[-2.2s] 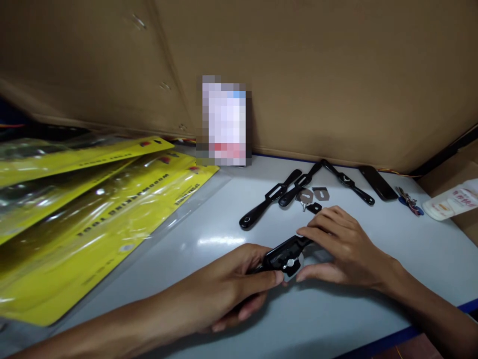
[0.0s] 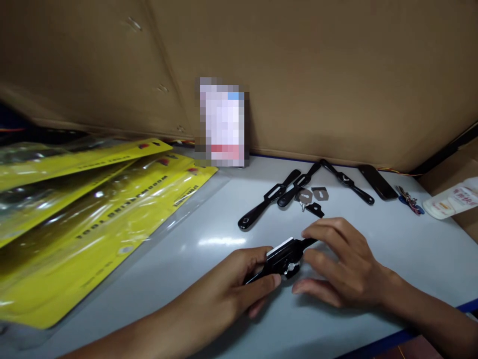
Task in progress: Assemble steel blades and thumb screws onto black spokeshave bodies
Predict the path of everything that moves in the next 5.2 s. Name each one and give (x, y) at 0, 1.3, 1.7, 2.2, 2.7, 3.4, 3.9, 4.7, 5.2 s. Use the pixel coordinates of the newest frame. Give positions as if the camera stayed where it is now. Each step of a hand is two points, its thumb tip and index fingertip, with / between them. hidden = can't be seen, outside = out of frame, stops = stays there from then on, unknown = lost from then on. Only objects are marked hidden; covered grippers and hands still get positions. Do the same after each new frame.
black spokeshave with blade and thumb screw: (284, 257) (318, 202) (353, 184) (340, 188) (332, 177) stops
black spokeshave body: (301, 182) (301, 182) (301, 182) (301, 182) (302, 180) (285, 214) (281, 222) stops
slotted steel blade: (320, 193) (320, 193) (320, 193) (320, 193) (320, 193) (320, 193) (321, 199) (326, 202) (326, 202)
left hand: (292, 278)/(272, 297) (268, 238)/(295, 264) (290, 260)/(293, 287) (289, 268)/(292, 291) (293, 268)/(294, 290) (276, 282)/(292, 260) (269, 243)/(254, 239) (267, 219)/(261, 221) (269, 217)/(264, 216)
right hand: (291, 288)/(302, 257) (338, 184)/(364, 212) (365, 178)/(367, 195) (360, 183)/(360, 188) (284, 238)/(281, 205) (333, 191)/(325, 194) (325, 207)/(320, 198) (338, 182)/(336, 192) (377, 168)/(370, 176)

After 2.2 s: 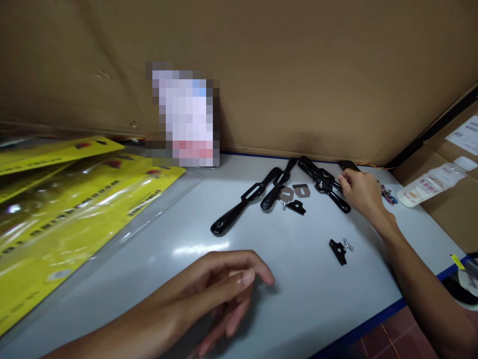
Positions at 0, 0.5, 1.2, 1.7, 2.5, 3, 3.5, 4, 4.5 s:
black spokeshave body: (282, 181) (282, 178) (264, 215) (262, 223) stops
slotted steel blade: (302, 190) (302, 190) (302, 190) (303, 196) (308, 199) stops
left hand: (267, 270)/(272, 293) (271, 270)/(275, 292) (256, 286)/(273, 261) (248, 246)/(232, 244) (246, 221)/(239, 224) (248, 219)/(243, 218) (244, 219)/(243, 212) (229, 216)/(205, 228) (235, 190)/(207, 196)
right hand: (340, 178)/(340, 183) (266, 238)/(261, 205) (314, 187)/(307, 191) (307, 203)/(303, 195) (319, 179)/(318, 189) (355, 163)/(350, 171) (352, 165)/(349, 171) (355, 168)/(351, 172) (356, 169)/(353, 172)

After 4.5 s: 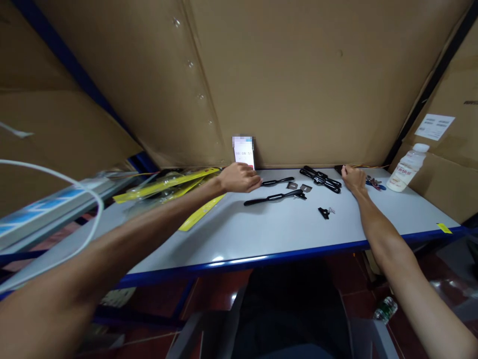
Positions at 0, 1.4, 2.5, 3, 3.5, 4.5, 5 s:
black spokeshave body: (275, 197) (275, 197) (277, 197) (279, 197) (281, 194) (273, 185) (273, 186)
slotted steel blade: (305, 187) (305, 187) hidden (305, 189) (298, 187) (282, 184) (280, 191)
left hand: (261, 182)/(249, 187) (320, 160)/(314, 162) (270, 200)/(266, 199) (276, 200)/(271, 200) (276, 198)/(273, 201) (274, 187)/(274, 196) (276, 191)/(274, 197)
right hand: (344, 168)/(345, 172) (336, 163)/(338, 169) unknown

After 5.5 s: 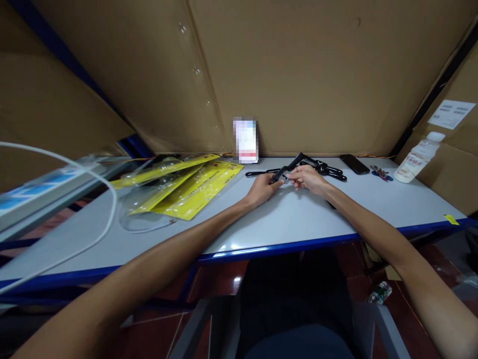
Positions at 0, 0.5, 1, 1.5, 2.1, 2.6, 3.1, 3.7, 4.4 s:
black clamping cap plate: (306, 186) (306, 186) (306, 186) (306, 186) (303, 178) (285, 175) stops
silver thumb screw: (300, 187) (300, 187) (300, 187) (300, 187) (300, 187) hidden hidden (300, 186) (288, 177)
right hand: (284, 177)/(291, 177) (287, 172)/(294, 172) (306, 180)/(305, 179) (300, 187)/(298, 187) (303, 180)/(308, 181) (283, 178)/(292, 178) (280, 174)/(293, 182) (299, 186)/(298, 183) (285, 174)/(287, 176)

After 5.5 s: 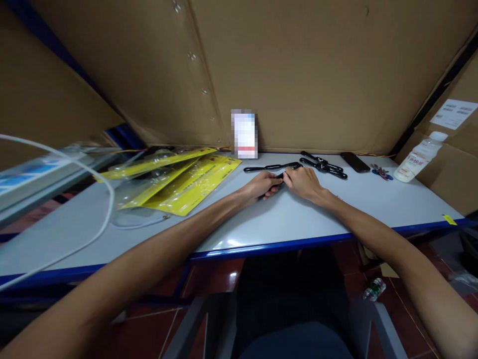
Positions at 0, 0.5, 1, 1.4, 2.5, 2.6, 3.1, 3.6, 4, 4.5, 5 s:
right hand: (285, 175)/(287, 177) (287, 177)/(285, 177) (284, 174)/(294, 182) (287, 179)/(294, 181) (286, 182)/(287, 183) (285, 179)/(292, 183) (289, 183)/(288, 185) (292, 180)/(286, 184) (289, 183)/(288, 185) (288, 183)/(283, 182) (286, 181)/(284, 188)

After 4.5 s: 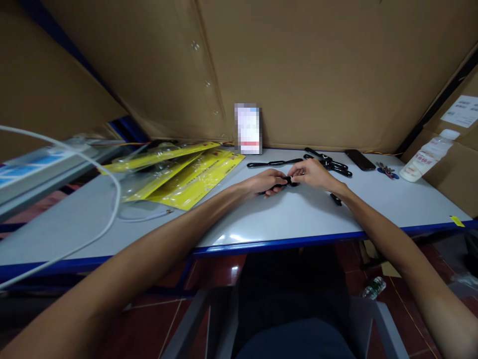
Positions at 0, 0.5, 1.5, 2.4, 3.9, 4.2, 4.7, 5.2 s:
right hand: (292, 179)/(287, 179) (290, 177)/(288, 184) (290, 174)/(291, 176) (294, 180)/(292, 184) (295, 180)/(291, 178) (294, 173)/(295, 174) (291, 179)/(301, 187) (292, 179)/(300, 184)

